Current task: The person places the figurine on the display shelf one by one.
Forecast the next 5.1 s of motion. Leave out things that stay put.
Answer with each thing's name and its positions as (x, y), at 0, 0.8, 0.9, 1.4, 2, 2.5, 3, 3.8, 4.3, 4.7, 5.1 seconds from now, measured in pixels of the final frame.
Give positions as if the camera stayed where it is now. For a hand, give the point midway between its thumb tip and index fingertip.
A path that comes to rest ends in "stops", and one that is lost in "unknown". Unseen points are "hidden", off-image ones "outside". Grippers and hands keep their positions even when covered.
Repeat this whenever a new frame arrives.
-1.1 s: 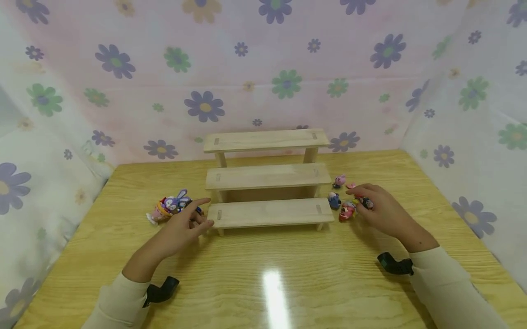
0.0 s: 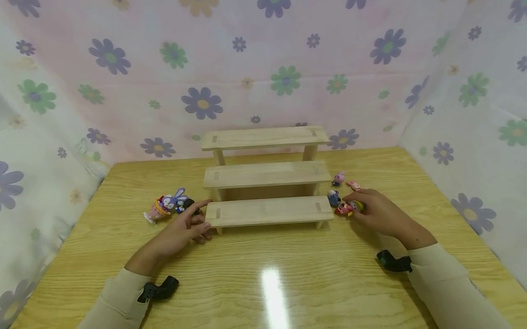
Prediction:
pink bear figurine with red hat: (347, 208) (346, 208) (346, 208) (347, 209) (347, 209) (351, 199) (340, 182) (294, 173) (265, 171) (248, 167) (233, 165)
right hand: (353, 207) (352, 207) (352, 208) (351, 210) (351, 210) (353, 202) (343, 179) (296, 171) (265, 169) (248, 165) (232, 163)

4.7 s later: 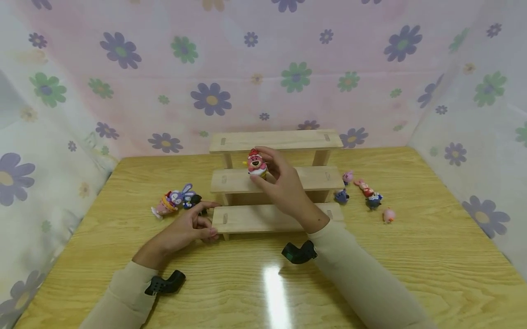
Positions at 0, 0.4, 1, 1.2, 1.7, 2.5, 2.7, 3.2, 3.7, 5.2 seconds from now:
pink bear figurine with red hat: (257, 164) (243, 162) (229, 164) stops
right hand: (257, 162) (242, 160) (227, 161) (227, 163) (228, 163) (258, 167) (277, 169) (328, 163) (355, 153) (353, 170)

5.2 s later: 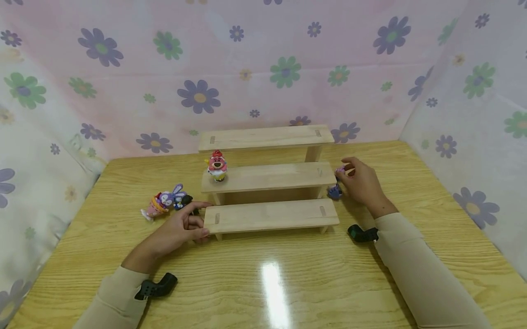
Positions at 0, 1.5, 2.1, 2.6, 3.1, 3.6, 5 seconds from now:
small purple and white figurine with pink hat: (340, 174) (341, 167) (344, 162) (348, 155) (341, 155) (312, 160) (246, 171)
right hand: (345, 165) (346, 161) (350, 155) (355, 146) (349, 144) (317, 150) (246, 161)

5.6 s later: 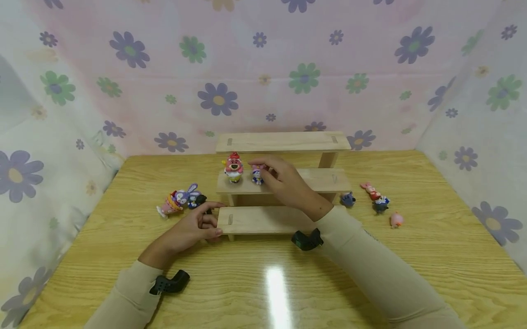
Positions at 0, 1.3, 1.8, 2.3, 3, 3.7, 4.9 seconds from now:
right hand: (258, 167) (276, 168) (319, 172) (358, 165) (363, 172) (351, 189) (350, 195)

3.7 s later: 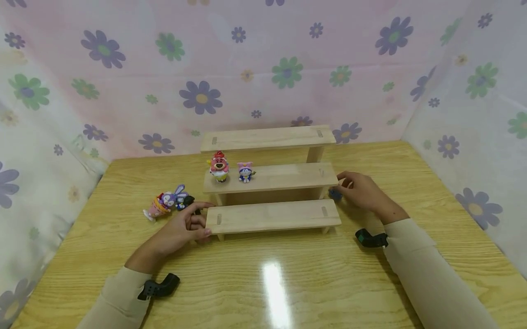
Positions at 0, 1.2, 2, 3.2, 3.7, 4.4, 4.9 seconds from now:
dark blue donkey figurine: (335, 193) (337, 190) (337, 190) (339, 187) (342, 178) (351, 158) (337, 160)
right hand: (339, 183) (337, 189) (339, 193) (338, 185) (341, 178) (354, 154) (339, 157)

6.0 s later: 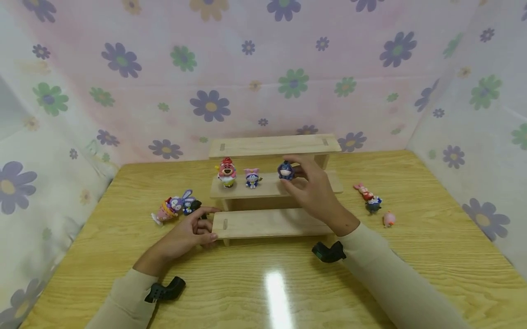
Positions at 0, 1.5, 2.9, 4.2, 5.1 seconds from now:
dark blue donkey figurine: (286, 171) (278, 179) stops
right hand: (287, 170) (278, 179) (276, 179) (351, 171) (368, 179)

